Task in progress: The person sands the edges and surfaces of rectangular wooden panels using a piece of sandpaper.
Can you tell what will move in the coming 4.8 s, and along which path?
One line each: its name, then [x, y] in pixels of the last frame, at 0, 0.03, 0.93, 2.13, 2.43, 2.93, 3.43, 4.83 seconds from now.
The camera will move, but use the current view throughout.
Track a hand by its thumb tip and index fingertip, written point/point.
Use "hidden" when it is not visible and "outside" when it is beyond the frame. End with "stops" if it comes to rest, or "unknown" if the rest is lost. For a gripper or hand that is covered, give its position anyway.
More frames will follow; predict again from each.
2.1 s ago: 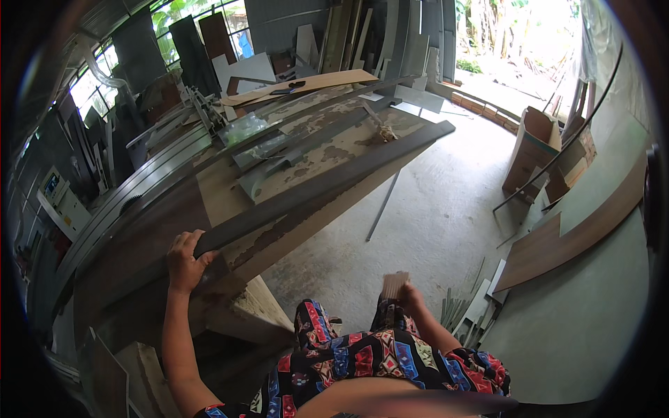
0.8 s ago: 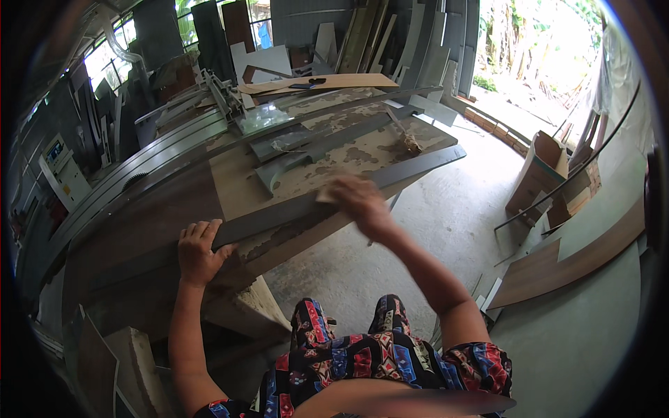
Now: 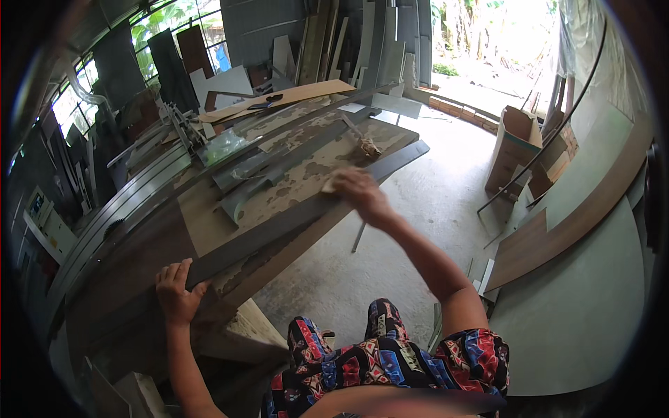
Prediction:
long grey wooden strip: [227, 255] [226, 254] [223, 256] [209, 265] [208, 266] [202, 258] [218, 243] [202, 255]
folded tan sandpaper: [334, 184] [346, 175] [383, 163] [252, 246] [295, 206] [247, 221] [250, 210] [274, 183]
left hand: [210, 281]/[188, 259] [210, 281]/[188, 259] [211, 282]/[187, 260] [210, 279]/[175, 245] [213, 279]/[179, 242] [211, 271]/[178, 230] [215, 264]/[185, 238] [94, 349]/[100, 330]
right hand: [346, 197]/[336, 189] [355, 186]/[347, 179] [391, 174]/[387, 166] [273, 255]/[254, 244] [307, 222]/[294, 208] [268, 241]/[246, 218] [270, 217]/[252, 210] [289, 193]/[277, 187]

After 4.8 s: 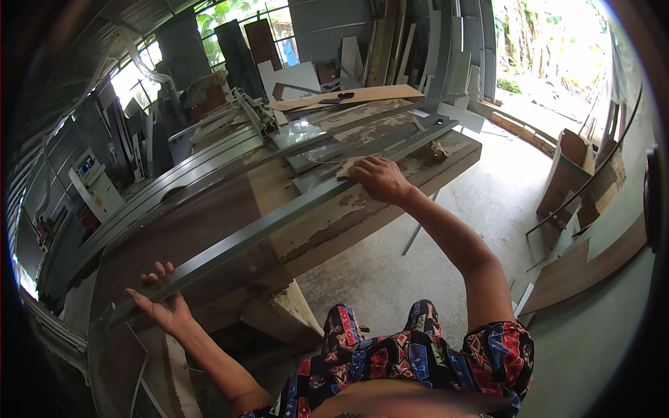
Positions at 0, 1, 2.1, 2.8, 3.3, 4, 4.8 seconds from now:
long grey wooden strip: [274, 220] [243, 244] [234, 246] [244, 241] [270, 228] [276, 221] [281, 218]
folded tan sandpaper: [350, 168] [214, 250] [186, 264] [171, 273] [307, 197] [362, 173] [371, 166]
left hand: [131, 291]/[144, 275] [182, 294]/[169, 270] [193, 284]/[189, 267] [192, 278]/[185, 264] [185, 287]/[186, 287] [181, 289]/[183, 281] [181, 291]/[184, 285]
right hand: [362, 179]/[352, 172] [226, 265]/[209, 256] [203, 284]/[185, 274] [181, 288]/[167, 281] [318, 211]/[306, 198] [373, 188]/[364, 166] [386, 181]/[373, 163]

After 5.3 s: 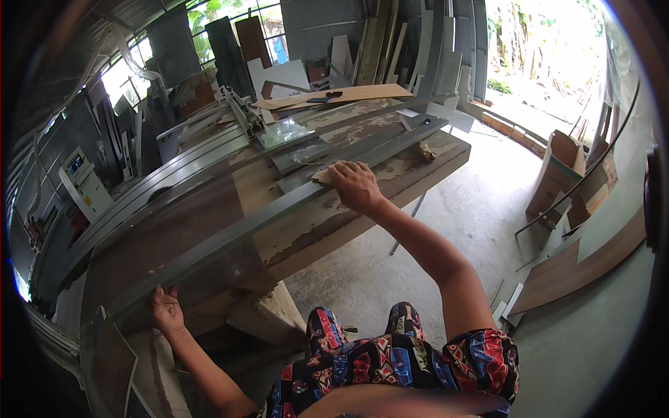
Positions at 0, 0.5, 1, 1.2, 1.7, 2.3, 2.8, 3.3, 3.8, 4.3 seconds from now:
long grey wooden strip: [261, 218] [255, 226] [252, 225] [251, 225] [253, 225] [239, 234] [240, 234] [224, 237] [225, 239] [245, 225]
folded tan sandpaper: [326, 176] [306, 186] [284, 197] [277, 203] [386, 146] [238, 229] [208, 252] [175, 266] [138, 288] [247, 224]
left hand: [156, 293]/[150, 271] [133, 300]/[134, 277] [145, 284]/[144, 269] [145, 284]/[146, 271] [145, 285]/[147, 272] [137, 298]/[149, 272] [139, 296]/[153, 271] [143, 307]/[153, 268] [141, 309]/[144, 269] [145, 283]/[151, 268]
right hand: [340, 182]/[332, 169] [324, 181]/[315, 173] [294, 213]/[283, 195] [284, 229]/[272, 207] [372, 157]/[381, 142] [241, 274]/[223, 237] [227, 277]/[202, 257] [194, 288]/[171, 274] [148, 305]/[137, 297] [264, 248]/[244, 225]

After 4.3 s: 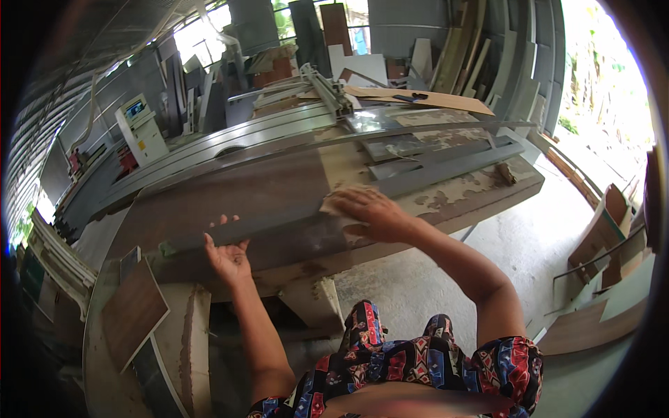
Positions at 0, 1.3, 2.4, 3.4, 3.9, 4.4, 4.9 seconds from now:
long grey wooden strip: [329, 202] [347, 192] [337, 206] [332, 211] [331, 210] [328, 215] [328, 217]
folded tan sandpaper: [338, 201] [422, 168] [443, 170] [505, 159] [494, 159] [508, 155] [521, 156]
left hand: [204, 235]/[213, 222] [208, 232]/[208, 216] [251, 219]/[247, 207] [253, 228]/[246, 212] [251, 229]/[246, 213] [252, 230]/[245, 215] [256, 232]/[247, 215]
right hand: [349, 229]/[335, 201] [414, 187]/[417, 162] [433, 181]/[435, 167] [499, 155]/[501, 153] [486, 163]/[481, 160] [506, 156]/[505, 152] [523, 157]/[520, 153]

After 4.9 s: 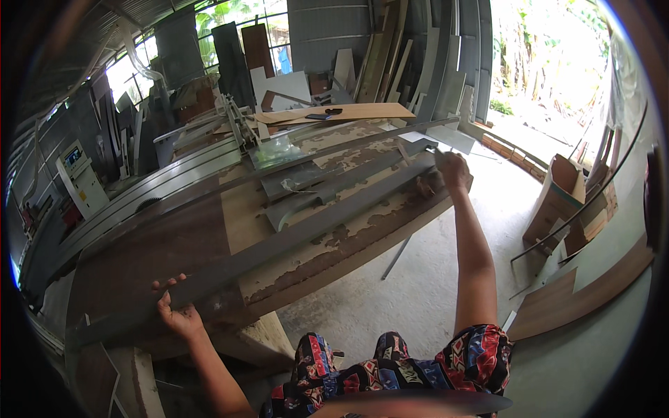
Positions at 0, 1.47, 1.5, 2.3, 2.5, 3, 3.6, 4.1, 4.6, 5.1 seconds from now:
folded tan sandpaper: [441, 159] [436, 166] [436, 167] [346, 202] [359, 192] [431, 159] [408, 171] [282, 236] [384, 184] [304, 218]
left hand: [166, 295]/[157, 279] [165, 296]/[157, 279] [166, 296]/[157, 279] [173, 294]/[162, 277] [172, 294]/[162, 277] [170, 297]/[159, 280] [170, 296]/[160, 279] [172, 293]/[162, 276] [170, 289]/[163, 275] [158, 284]/[163, 273]
right hand: [443, 159]/[440, 155] [437, 173]/[434, 170] [438, 176]/[435, 173] [364, 214]/[346, 204] [375, 205]/[355, 194] [432, 166]/[432, 167] [417, 180]/[410, 172] [295, 261]/[278, 249] [382, 208]/[376, 188] [300, 235]/[296, 223]

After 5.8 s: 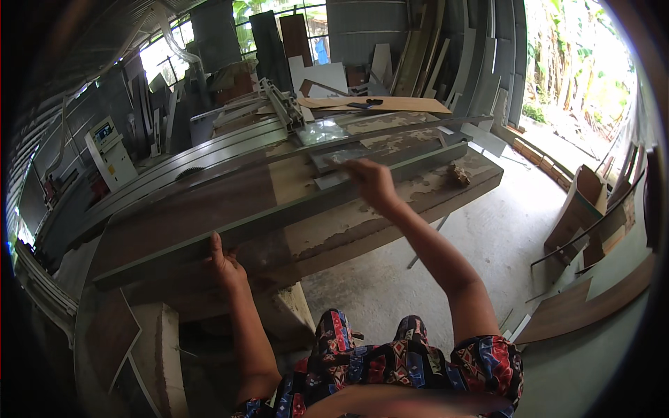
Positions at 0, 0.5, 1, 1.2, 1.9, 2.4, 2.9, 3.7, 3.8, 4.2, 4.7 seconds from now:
long grey wooden strip: [267, 219] [273, 217] [274, 218] [274, 219] [271, 223] [266, 223] [250, 225] [236, 221] [245, 221] [232, 229] [241, 227]
folded tan sandpaper: [340, 165] [331, 184] [410, 156] [378, 175] [448, 143] [405, 159] [338, 181] [138, 265] [129, 268] [124, 265] [203, 230]
left hand: [214, 236]/[211, 231] [207, 239]/[207, 233] [204, 242]/[204, 236] [203, 242]/[204, 236] [205, 244]/[205, 240] [215, 237]/[214, 234] [229, 238]/[228, 231] [261, 233]/[249, 224] [267, 231]/[259, 223] [256, 228]/[258, 224] [243, 234]/[229, 225]
right hand: [346, 176]/[339, 166] [340, 214]/[321, 195] [407, 170]/[402, 159] [383, 196]/[370, 181] [451, 152]/[451, 148] [404, 169]/[398, 163] [346, 202]/[331, 184] [159, 287]/[135, 273] [149, 291]/[125, 279] [138, 281]/[123, 273] [216, 243]/[202, 236]

